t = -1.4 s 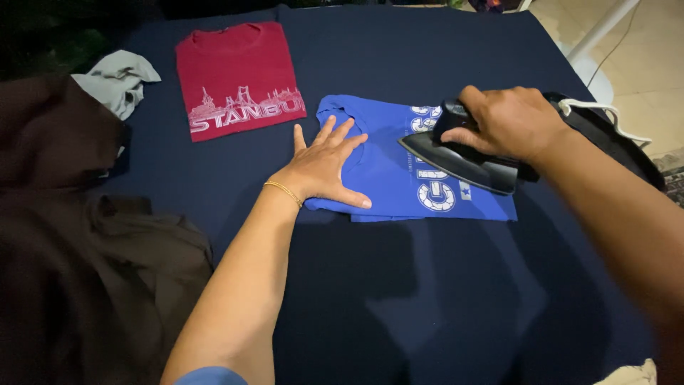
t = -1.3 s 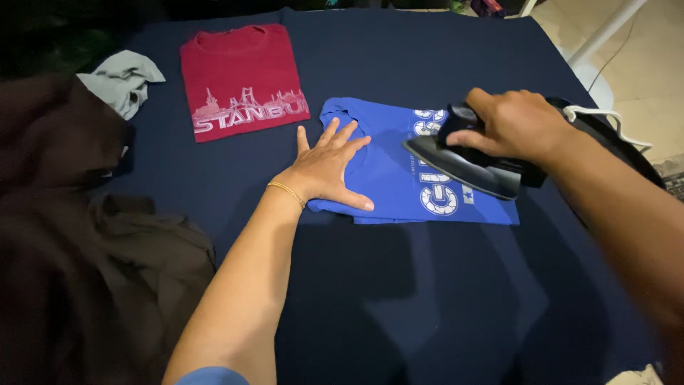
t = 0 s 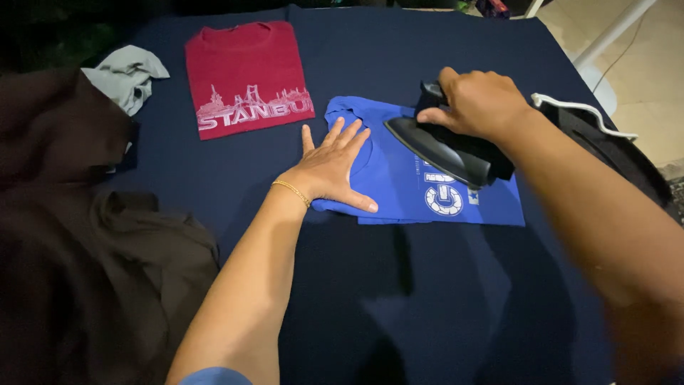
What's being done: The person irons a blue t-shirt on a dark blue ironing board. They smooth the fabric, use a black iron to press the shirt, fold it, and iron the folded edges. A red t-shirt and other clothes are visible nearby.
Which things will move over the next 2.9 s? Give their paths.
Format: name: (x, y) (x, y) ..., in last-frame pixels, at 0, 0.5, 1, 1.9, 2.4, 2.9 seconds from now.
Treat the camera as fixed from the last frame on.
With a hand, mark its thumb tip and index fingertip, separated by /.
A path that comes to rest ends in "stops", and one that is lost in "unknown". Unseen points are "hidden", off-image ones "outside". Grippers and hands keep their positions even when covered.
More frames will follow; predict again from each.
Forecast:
black clothes iron: (453, 144) (473, 153) (516, 162) (517, 165) (501, 154) (534, 166)
right hand: (419, 118)/(455, 94) (441, 115)/(485, 98) (498, 110)/(540, 104) (499, 116)/(541, 110) (489, 106)/(520, 99) (515, 117)/(556, 109)

